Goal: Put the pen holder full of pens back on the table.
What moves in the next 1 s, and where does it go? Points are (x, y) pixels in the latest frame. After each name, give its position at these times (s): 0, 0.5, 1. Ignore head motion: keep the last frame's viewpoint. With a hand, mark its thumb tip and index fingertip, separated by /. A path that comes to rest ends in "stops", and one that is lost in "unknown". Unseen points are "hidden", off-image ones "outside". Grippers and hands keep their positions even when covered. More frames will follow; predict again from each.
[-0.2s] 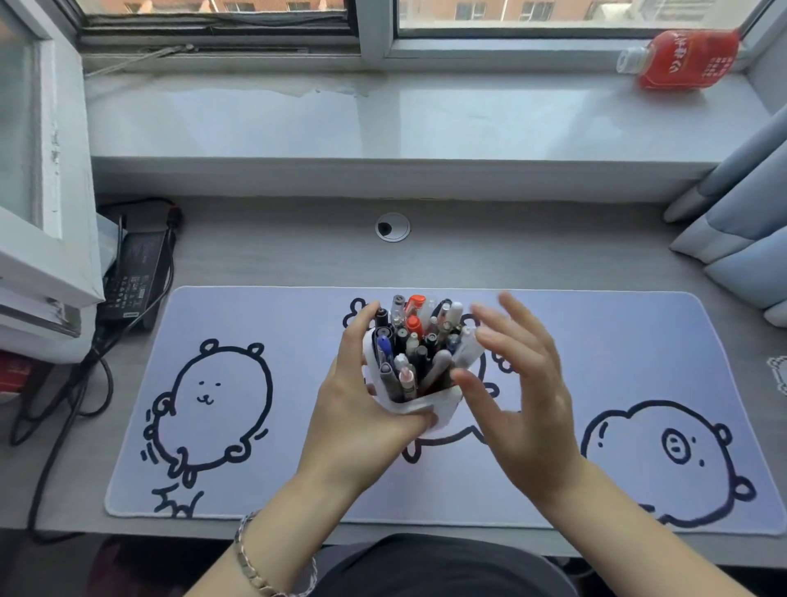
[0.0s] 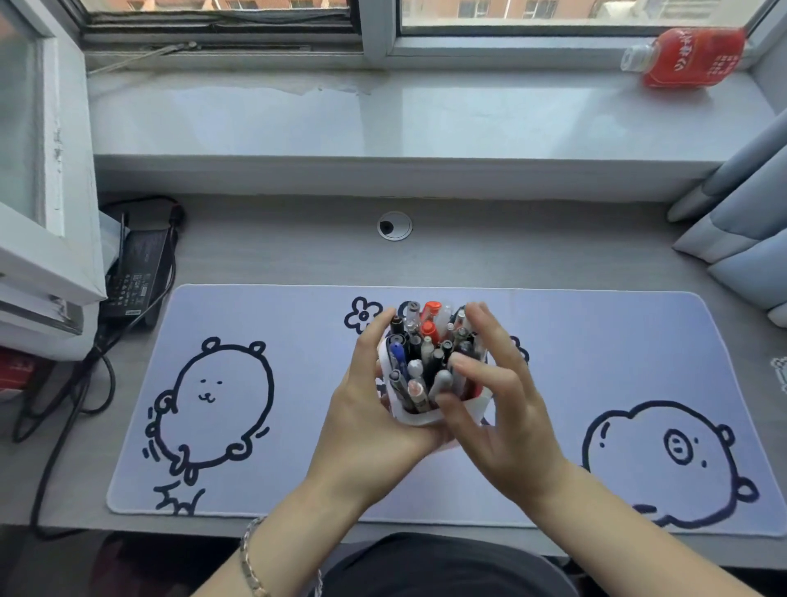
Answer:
white pen holder full of pens: (433, 367) (344, 307) (303, 240)
left hand: (466, 431)/(407, 311) (352, 335)/(334, 278) (299, 272)/(291, 206)
right hand: (443, 376)/(445, 354) (415, 295)/(400, 279) (442, 315)/(432, 316)

